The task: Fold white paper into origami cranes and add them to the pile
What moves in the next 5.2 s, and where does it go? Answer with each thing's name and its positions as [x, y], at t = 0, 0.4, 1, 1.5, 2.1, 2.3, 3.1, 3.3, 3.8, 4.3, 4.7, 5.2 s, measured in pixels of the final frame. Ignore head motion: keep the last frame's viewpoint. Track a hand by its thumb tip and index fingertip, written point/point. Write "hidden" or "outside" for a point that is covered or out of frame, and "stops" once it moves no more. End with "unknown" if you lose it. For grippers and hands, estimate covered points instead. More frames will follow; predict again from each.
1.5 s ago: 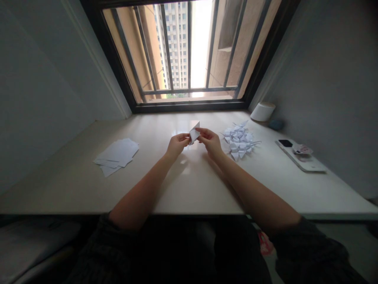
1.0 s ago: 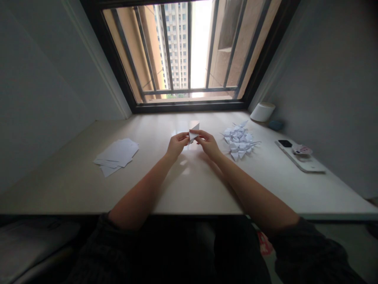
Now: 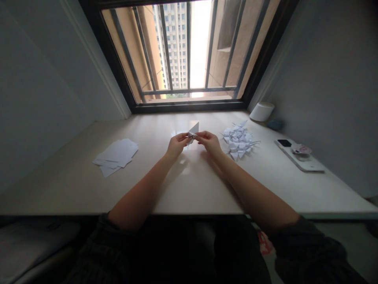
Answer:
white folded origami paper: [194, 132] [194, 134] [194, 132] [191, 137] [194, 136] [194, 136] [193, 140] [193, 140] [190, 139] stops
left hand: [193, 138]/[192, 135] [193, 139]/[193, 136] [195, 138]/[192, 135] [190, 133]/[190, 134] [193, 135]/[193, 138] [193, 136]/[193, 138] [193, 136]/[193, 139] [193, 135]/[192, 138] [189, 133]/[190, 135] [188, 131]/[189, 133] [191, 134]/[190, 135] [186, 130]/[187, 132]
right hand: [194, 137]/[195, 135] [195, 140]/[189, 133] [195, 135]/[196, 134] [192, 137]/[193, 135] [197, 133]/[197, 132] [198, 133]/[197, 132] [194, 136]/[192, 135] [193, 136]/[192, 135] [189, 140]/[190, 145] stops

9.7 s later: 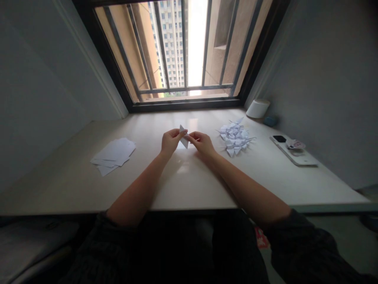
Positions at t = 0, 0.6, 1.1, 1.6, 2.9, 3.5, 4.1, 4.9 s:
white folded origami paper: [184, 137] [186, 134] [185, 136] [186, 130] [188, 132] stops
right hand: [185, 137]/[187, 141] [188, 133]/[189, 139] [186, 138]/[185, 136] [189, 135]/[190, 129] [190, 132]/[190, 132] [192, 130]/[191, 132] [192, 130]/[192, 131] [191, 134]/[191, 134]

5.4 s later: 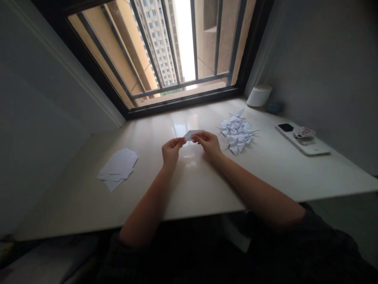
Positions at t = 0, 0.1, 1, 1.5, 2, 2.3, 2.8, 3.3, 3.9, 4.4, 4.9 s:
left hand: [185, 140]/[183, 138] [184, 140]/[183, 138] [186, 136]/[183, 132] [186, 136]/[183, 132] [187, 136]/[185, 131] [189, 138]/[185, 132] [188, 138]/[185, 133] [189, 138]/[186, 133] [190, 140]/[186, 133] [187, 137]/[181, 129] [188, 137]/[189, 132]
right hand: [192, 136]/[193, 136] [192, 136]/[193, 136] [193, 133]/[193, 133] [193, 132]/[194, 133] [193, 133]/[193, 132] [190, 136]/[191, 133] [191, 135]/[192, 133] [192, 136]/[198, 136] [192, 137]/[200, 135] [194, 135]/[203, 137] [198, 131]/[199, 130]

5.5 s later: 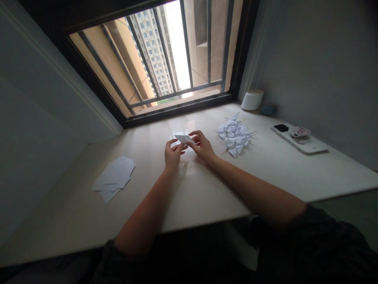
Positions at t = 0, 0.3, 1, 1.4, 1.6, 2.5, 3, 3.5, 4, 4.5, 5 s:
left hand: [184, 142]/[178, 140] [184, 143]/[172, 135] [187, 143]/[186, 138] [187, 143]/[186, 139] [186, 143]/[186, 139] [185, 142]/[185, 142] [184, 141]/[184, 144] [181, 141]/[182, 143] [182, 141]/[181, 142] [179, 141]/[178, 141] [179, 141]/[178, 141]

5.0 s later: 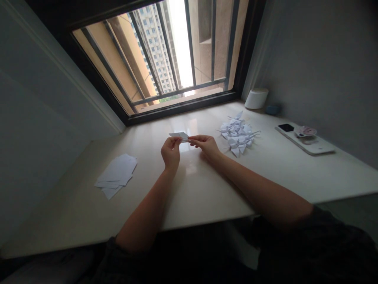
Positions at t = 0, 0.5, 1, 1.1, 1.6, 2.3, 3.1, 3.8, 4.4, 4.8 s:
left hand: [181, 139]/[180, 139] [179, 139]/[179, 140] [179, 139]/[179, 141] [179, 139]/[179, 141] [180, 138]/[179, 140] [184, 139]/[173, 139] [182, 139]/[173, 139] [177, 137]/[169, 141] [174, 138]/[167, 141] [178, 138]/[172, 141]

